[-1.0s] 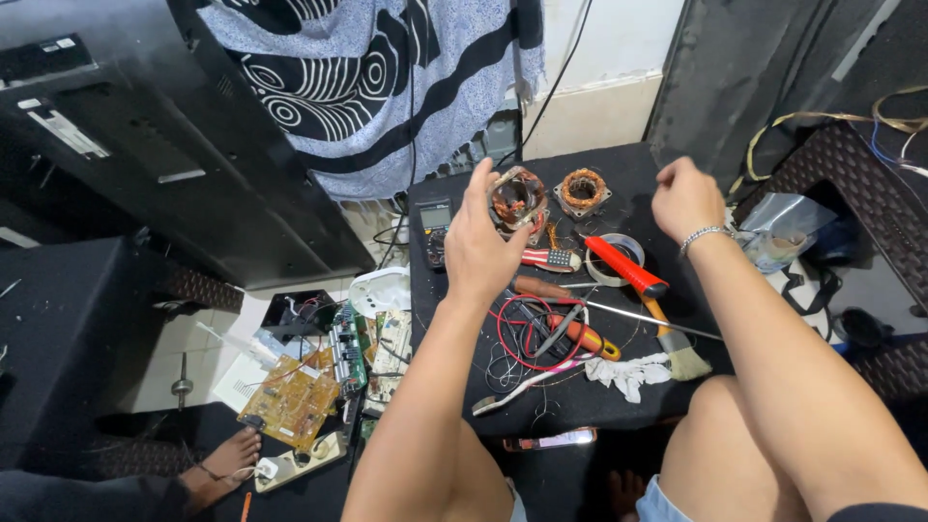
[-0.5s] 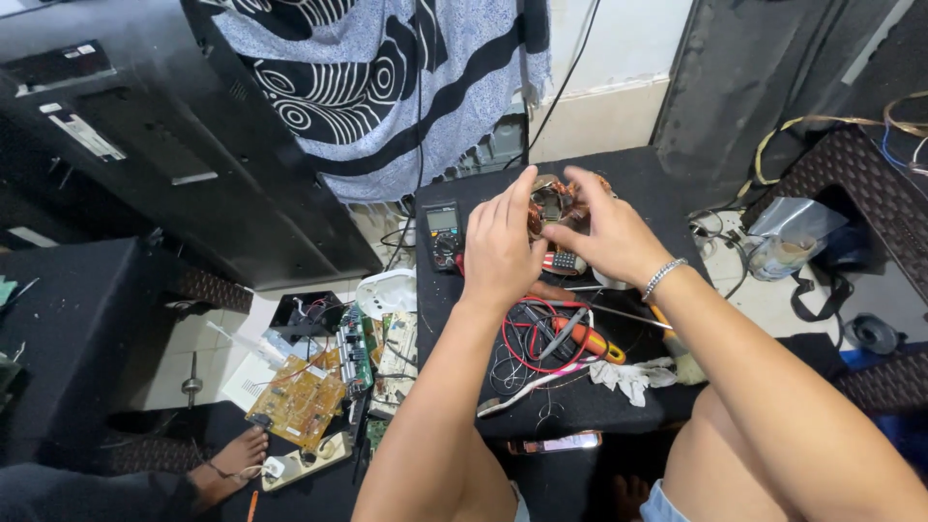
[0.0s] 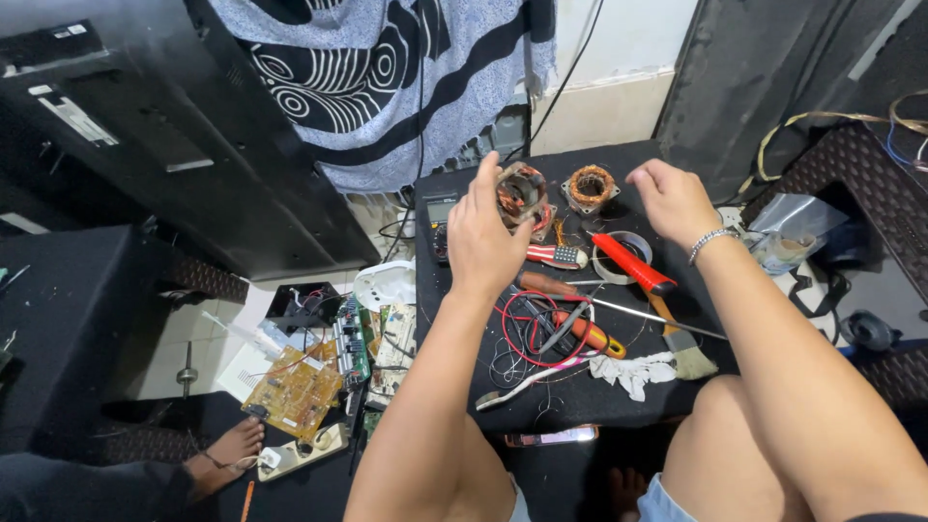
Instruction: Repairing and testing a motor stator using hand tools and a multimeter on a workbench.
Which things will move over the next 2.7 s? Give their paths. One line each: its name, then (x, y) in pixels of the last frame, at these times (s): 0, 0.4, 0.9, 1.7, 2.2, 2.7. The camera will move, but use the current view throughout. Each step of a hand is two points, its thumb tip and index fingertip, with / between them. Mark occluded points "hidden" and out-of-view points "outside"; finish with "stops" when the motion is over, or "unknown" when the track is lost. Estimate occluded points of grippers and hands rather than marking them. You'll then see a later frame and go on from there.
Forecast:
metal motor stator with dark copper windings: (519, 193) (495, 185) (501, 184) (522, 185) (540, 181) (543, 175)
left hand: (530, 228)/(493, 154) (514, 214)/(456, 152) (521, 210)/(461, 152) (538, 217)/(488, 147) (552, 206)/(514, 150) (548, 200)/(540, 180)
right hand: (639, 172)/(632, 179) (658, 205)/(679, 187) (707, 236)/(682, 180) (562, 212)/(553, 216) (570, 215)/(556, 220) (575, 196)/(570, 192)

